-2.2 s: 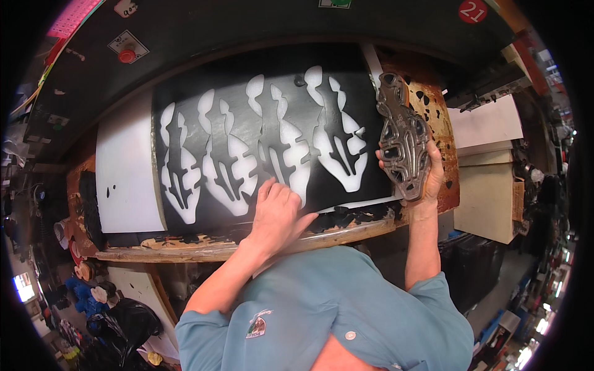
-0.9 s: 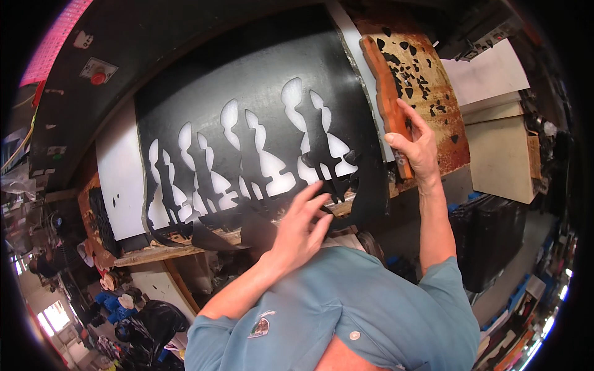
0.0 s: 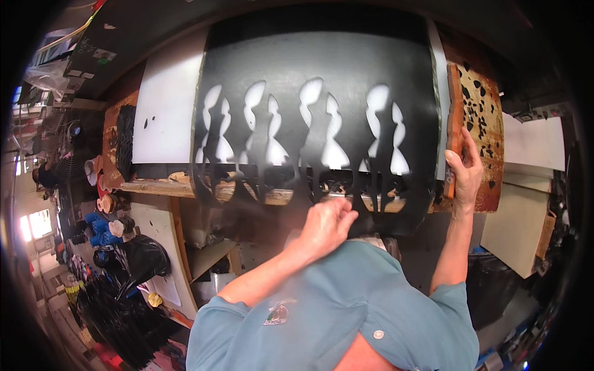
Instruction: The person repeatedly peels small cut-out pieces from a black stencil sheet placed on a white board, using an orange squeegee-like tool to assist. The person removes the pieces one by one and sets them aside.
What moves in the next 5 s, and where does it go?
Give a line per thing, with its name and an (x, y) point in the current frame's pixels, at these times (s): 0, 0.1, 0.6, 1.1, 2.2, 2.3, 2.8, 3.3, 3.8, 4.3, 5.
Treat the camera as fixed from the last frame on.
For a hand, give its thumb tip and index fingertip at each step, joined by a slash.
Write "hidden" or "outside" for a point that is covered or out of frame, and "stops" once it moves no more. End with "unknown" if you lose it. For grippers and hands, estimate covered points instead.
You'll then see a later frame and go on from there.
orange cutting die: (454, 130) (455, 128) (457, 130) (264, 84) (220, 90) (220, 90) (222, 101) hidden hidden hidden (234, 162)
large black sheet with cut-outs: (314, 125) (314, 129) (315, 122) (296, 106) (286, 120) (286, 120) (301, 119) (286, 150) (293, 157) (281, 154) (267, 223)
sliding press table with white board: (167, 111) (167, 111) (167, 111) (167, 111) (167, 111) (167, 111) (161, 127) (160, 158) (159, 161) (162, 156) (196, 185)
left hand: (356, 215)/(348, 211) (360, 233)/(352, 231) (351, 243)/(348, 241) (220, 131)/(217, 131) (216, 114)/(219, 92) (216, 113)/(218, 92) (251, 184)/(245, 182) (243, 160)/(238, 164) (245, 149)/(241, 154) (250, 151)/(245, 158) (239, 206)/(236, 198)
right hand: (449, 149)/(461, 128) (449, 149)/(462, 128) (448, 161)/(466, 134) (278, 134)/(299, 88) (257, 141)/(250, 86) (264, 142)/(254, 90) (262, 140)/(265, 110) (410, 95)/(410, 100) (341, 144)/(346, 146) (352, 148)/(354, 148) (252, 188)/(254, 146)

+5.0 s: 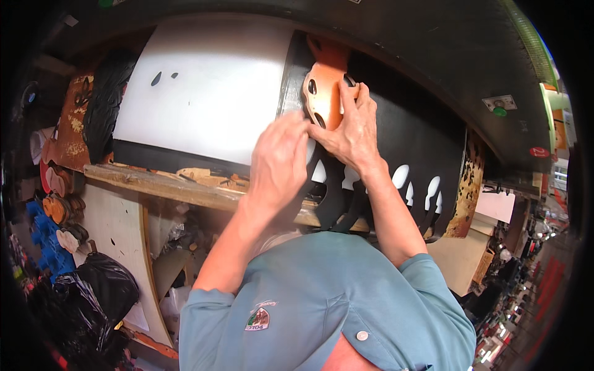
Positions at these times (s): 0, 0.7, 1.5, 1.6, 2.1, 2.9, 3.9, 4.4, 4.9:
orange cutting die: (327, 85) (388, 113) (415, 133) (414, 142) (425, 133) stops
black lattice cut-out piece: hidden (375, 113) (322, 114) (323, 118) (341, 109) (289, 123) (366, 117) (344, 102) (342, 110)
left hand: (305, 141)/(306, 129) (385, 189)/(370, 145) (291, 155)/(298, 148) (295, 155)/(300, 144) (313, 157)/(321, 148) (233, 175)/(239, 165) (348, 168)/(354, 157) (323, 65)/(330, 60) (327, 64)/(358, 41)
right hand: (312, 129)/(343, 82) (392, 148)/(383, 113) (414, 174)/(415, 136) (399, 183)/(415, 146) (330, 150)/(335, 127) (439, 104)/(434, 108) (360, 65)/(356, 59) (358, 75)/(360, 63) (350, 97)/(351, 94)

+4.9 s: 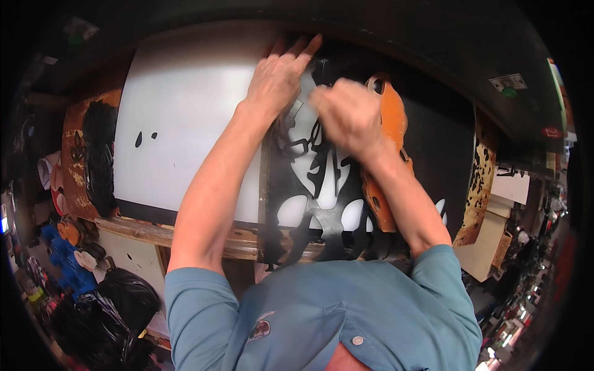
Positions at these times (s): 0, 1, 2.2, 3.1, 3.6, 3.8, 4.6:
black lattice cut-out piece: (306, 125) (323, 141) (394, 168) (188, 106) (99, 132) (99, 136) (97, 153)
left hand: (290, 69)/(320, 35) (314, 79)/(313, 71) (336, 200)/(339, 168) (141, 126)/(154, 109) (93, 165)/(98, 161) (92, 170)/(96, 168) (272, 134)/(273, 117)
right hand: (305, 114)/(305, 112) (319, 64)/(321, 68) (483, 131)/(457, 85) (317, 161)/(327, 128) (317, 121)/(325, 97) (310, 119)/(308, 102) (333, 163)/(333, 155)

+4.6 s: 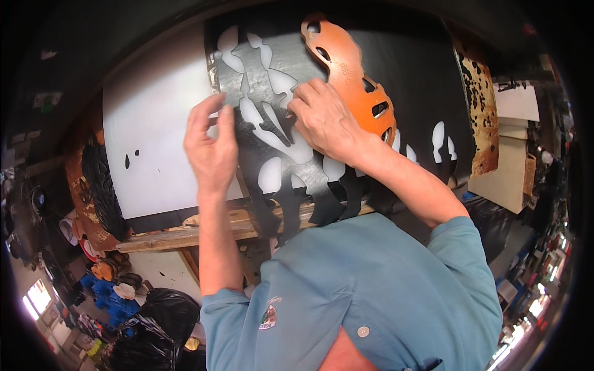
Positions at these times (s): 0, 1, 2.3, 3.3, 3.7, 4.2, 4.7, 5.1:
orange cutting die: (349, 79) (347, 85) (337, 77) hidden hidden (339, 84) (328, 64) (371, 61)
large black sheet with cut-outs: (339, 116) (339, 116) (357, 113) (375, 145) (365, 145) (347, 132) (339, 118) (339, 118)
sliding press table with white board: (162, 130) (162, 130) (164, 141) (168, 193) (168, 186) (160, 155) (166, 136) (166, 136)
left hand: (227, 110)/(222, 96) (293, 151)/(294, 139) (313, 202)/(311, 203) (302, 162)/(291, 170) (304, 159)/(293, 171) (311, 182)/(302, 191) (300, 78)/(293, 57) (317, 84)/(298, 59)
right hand: (300, 117)/(297, 110) (357, 149)/(367, 95) (336, 128)/(358, 88) (411, 140)/(415, 143) (411, 138)/(415, 137) (398, 134)/(405, 119) (334, 115)/(338, 61) (387, 83)/(370, 46)

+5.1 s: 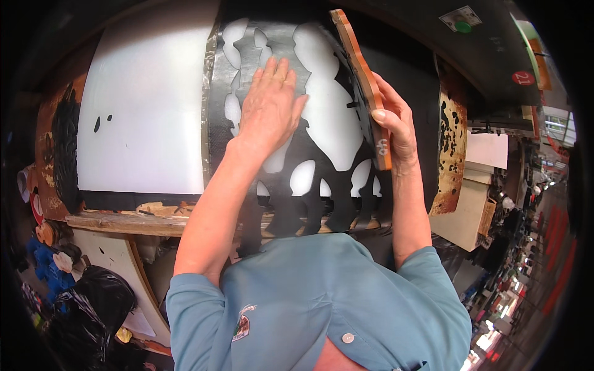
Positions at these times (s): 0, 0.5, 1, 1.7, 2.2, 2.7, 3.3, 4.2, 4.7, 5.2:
orange cutting die: (364, 88) (377, 93) (405, 122) (399, 120) (399, 120) (399, 120) (397, 95) (447, 139) (390, 99) (374, 99)
black lattice cut-out piece: (355, 93) (368, 96) (295, 98) (304, 90) (278, 142) (172, 125) (67, 148) (76, 136) stops
left hand: (303, 97)/(293, 68) (363, 140)/(363, 121) (261, 144)/(273, 144) (282, 141)/(295, 140) (232, 185)/(238, 188) (138, 146)/(142, 145) (62, 189)/(65, 188) (397, 174)/(400, 148) (326, 122)/(332, 102) (335, 125)/(339, 110)
right hand: (373, 113)/(365, 74) (382, 101)/(364, 71) (397, 145)/(411, 114) (300, 133)/(296, 115) (435, 56)/(425, 63) (344, 143)/(350, 108) (372, 144)/(393, 109) (437, 172)/(440, 137) (379, 152)/(397, 112) (381, 125)/(394, 99)

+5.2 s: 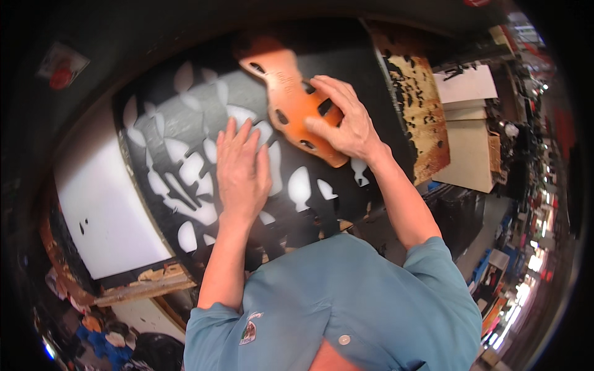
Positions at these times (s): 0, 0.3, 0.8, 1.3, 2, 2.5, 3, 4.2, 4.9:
orange cutting die: (295, 100) (297, 107) (297, 107) (297, 107) (297, 107) (297, 107) (289, 95) (353, 100) (339, 112)
large black sheet with cut-outs: (265, 144) (265, 144) (267, 169) (294, 181) (290, 186) (270, 178) (254, 164) stops
sliding press table with white board: (107, 199) (107, 199) (115, 237) (137, 272) (129, 266) (116, 236) (110, 205) stops
black lattice cut-out piece: hidden hidden hidden hidden hidden hidden hidden (250, 131) (256, 117)
left hand: (260, 149)/(257, 134) (259, 183)/(261, 172) (288, 219)/(283, 227) (288, 201)/(279, 213) (289, 203)/(282, 211) (296, 219)/(288, 223) (268, 125)/(257, 103) (239, 175)/(256, 176) (260, 167)/(272, 162)
right hand: (309, 126)/(315, 90) (390, 90)/(393, 82) (385, 115)/(383, 115) (370, 173)/(371, 173) (355, 169)/(353, 165) (350, 169)/(354, 152) (301, 145)/(299, 94) (360, 128)/(358, 88) (274, 170)/(255, 142)

